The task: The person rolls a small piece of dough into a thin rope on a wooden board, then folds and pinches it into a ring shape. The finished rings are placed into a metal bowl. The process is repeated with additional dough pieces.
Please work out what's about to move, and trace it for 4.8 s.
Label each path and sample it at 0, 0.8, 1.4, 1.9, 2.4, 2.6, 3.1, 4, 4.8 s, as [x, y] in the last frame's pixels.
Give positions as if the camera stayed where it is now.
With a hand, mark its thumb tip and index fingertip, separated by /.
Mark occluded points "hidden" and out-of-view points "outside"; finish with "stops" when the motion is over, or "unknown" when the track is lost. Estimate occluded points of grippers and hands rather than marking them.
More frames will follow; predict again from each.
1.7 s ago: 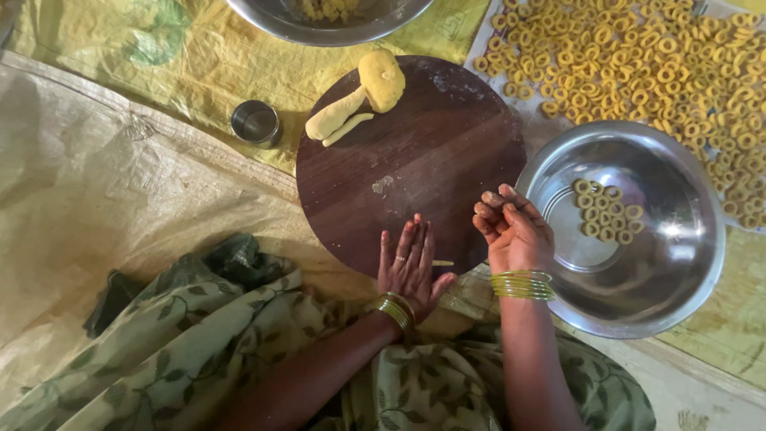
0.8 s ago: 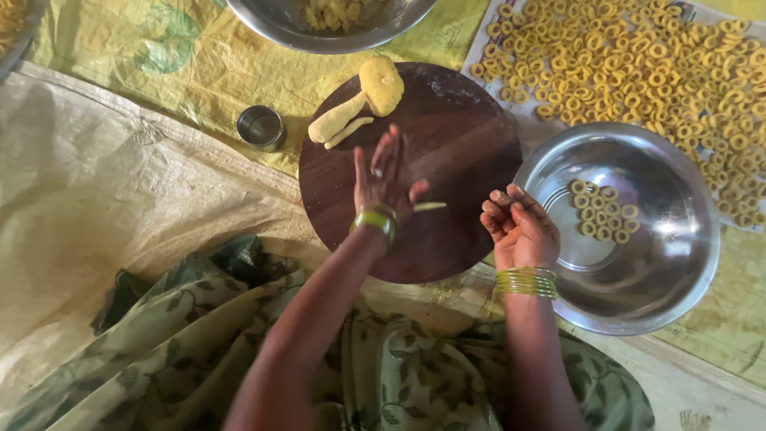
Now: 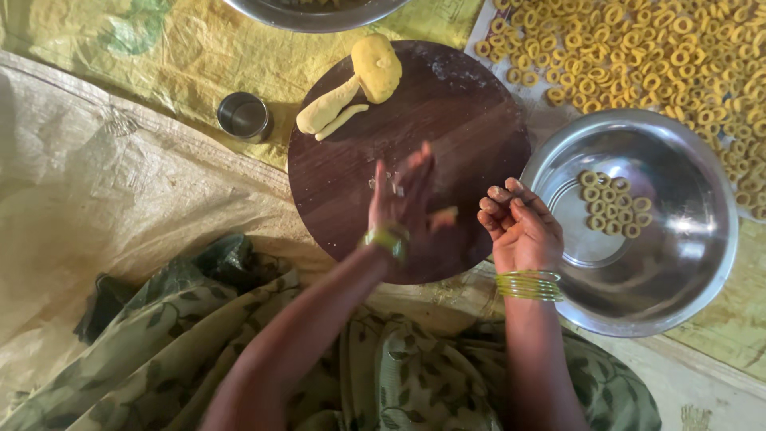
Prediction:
thin yellow dough rope: [421, 219] [405, 178] [388, 187] [402, 217] [389, 191] [407, 230] [385, 197] [396, 222] [398, 216]
left hand: [451, 219]/[434, 161] [374, 144]/[360, 91] [361, 198]/[353, 172] [416, 272]/[391, 218] [405, 203]/[375, 158] [429, 281]/[401, 233] [401, 222]/[366, 174] [416, 281]/[393, 228] [443, 261]/[425, 206]

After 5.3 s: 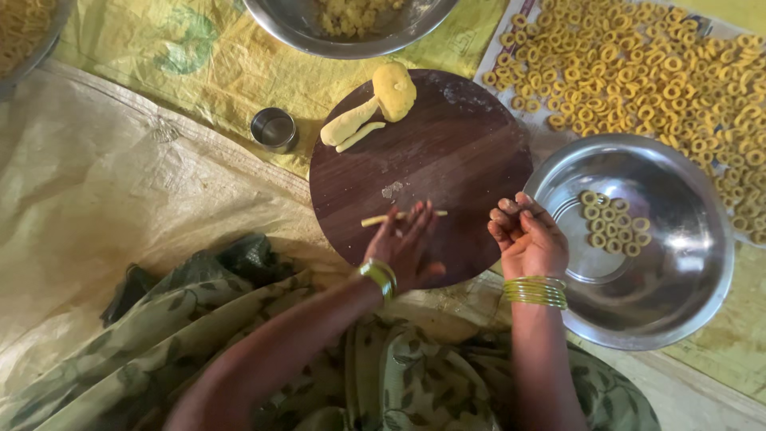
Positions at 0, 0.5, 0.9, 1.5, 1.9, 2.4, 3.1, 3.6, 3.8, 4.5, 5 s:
thin yellow dough rope: [405, 215] [405, 184] [409, 217] [419, 193] [418, 212] [416, 205] [417, 197] [416, 174] [412, 191] [417, 236] [415, 194]
left hand: [446, 269]/[436, 214] [463, 196]/[438, 143] [472, 270]/[454, 213] [436, 203]/[448, 155] [460, 264]/[447, 209] [458, 256]/[448, 202] [476, 226]/[461, 176] [462, 218]/[467, 168] [466, 258]/[460, 201] [450, 295]/[443, 238] [449, 199]/[433, 147]

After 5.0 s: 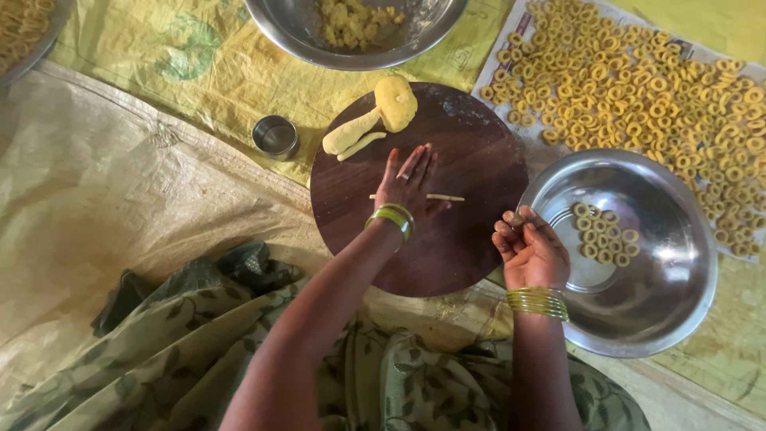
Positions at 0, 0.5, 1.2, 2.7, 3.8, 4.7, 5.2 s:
thin yellow dough rope: [416, 196] [419, 228] [422, 232] [427, 219] [424, 235] [423, 226] [427, 223]
left hand: [450, 202]/[435, 151] [452, 274]/[442, 219] [435, 296]/[431, 237] [428, 254]/[429, 200] [433, 284]/[427, 231] [437, 262]/[428, 211] [445, 255]/[432, 205]

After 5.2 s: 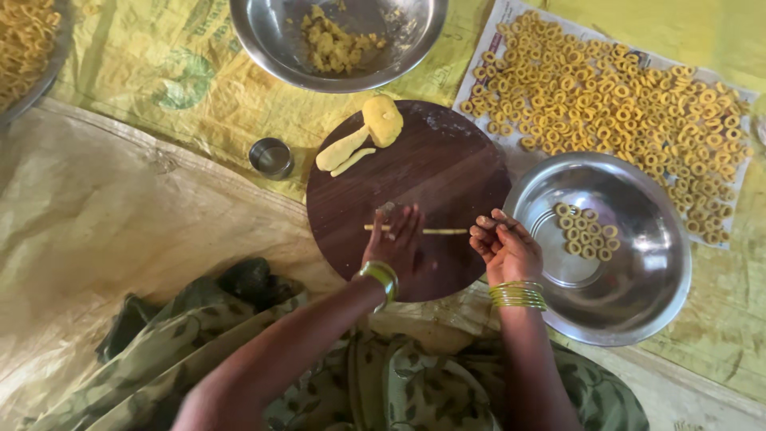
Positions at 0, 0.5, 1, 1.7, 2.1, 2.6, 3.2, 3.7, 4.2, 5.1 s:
thin yellow dough rope: [416, 230] [415, 257] [415, 220] [417, 232] [415, 225] [419, 215] [407, 251] [414, 225] [406, 252] [401, 248]
left hand: [435, 259]/[421, 213] [422, 322]/[415, 269] [422, 245]/[414, 196] [418, 270]/[409, 220] [415, 256]/[412, 206] [425, 227]/[413, 182] [394, 315]/[392, 262] [412, 237]/[396, 191] [396, 306]/[387, 253] [384, 297]/[375, 245]

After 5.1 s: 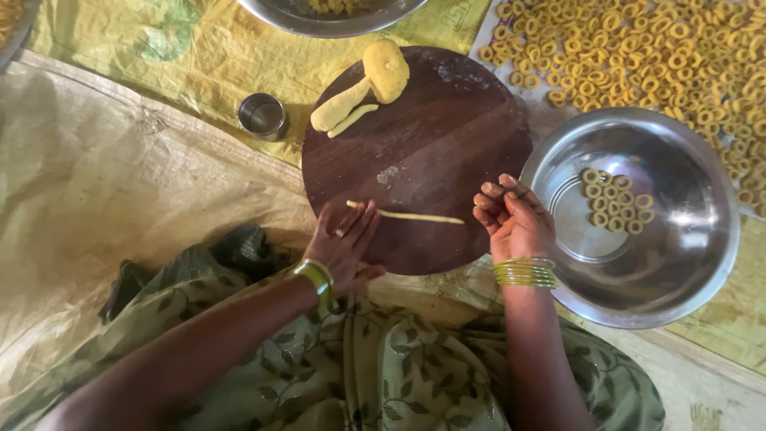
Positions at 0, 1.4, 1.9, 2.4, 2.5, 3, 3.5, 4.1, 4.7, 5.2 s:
thin yellow dough rope: [405, 215] [405, 210] [407, 185] [401, 222] [400, 211] [397, 213] [397, 186] [392, 210] [387, 210] [384, 174]
left hand: [385, 267]/[376, 213] [395, 255]/[388, 198] [395, 197]/[382, 143] [379, 278]/[367, 221] [382, 253]/[370, 197] [374, 261]/[364, 204] [379, 199]/[359, 145] [364, 247]/[345, 195] [353, 255]/[337, 204] [352, 188]/[328, 135]

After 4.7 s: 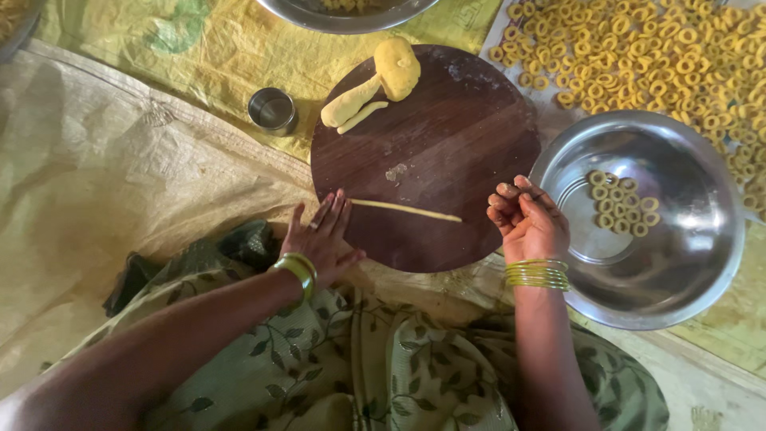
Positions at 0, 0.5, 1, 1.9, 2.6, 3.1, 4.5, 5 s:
thin yellow dough rope: [400, 207] [398, 171] [393, 194] [390, 178] [392, 180] [388, 199] [392, 186] [388, 204]
left hand: [364, 251]/[349, 199] [365, 184]/[342, 130] [354, 216]/[334, 170] [346, 199]/[325, 146] [352, 196]/[330, 143] [339, 231]/[326, 182] [351, 195]/[334, 150] [345, 251]/[337, 195]

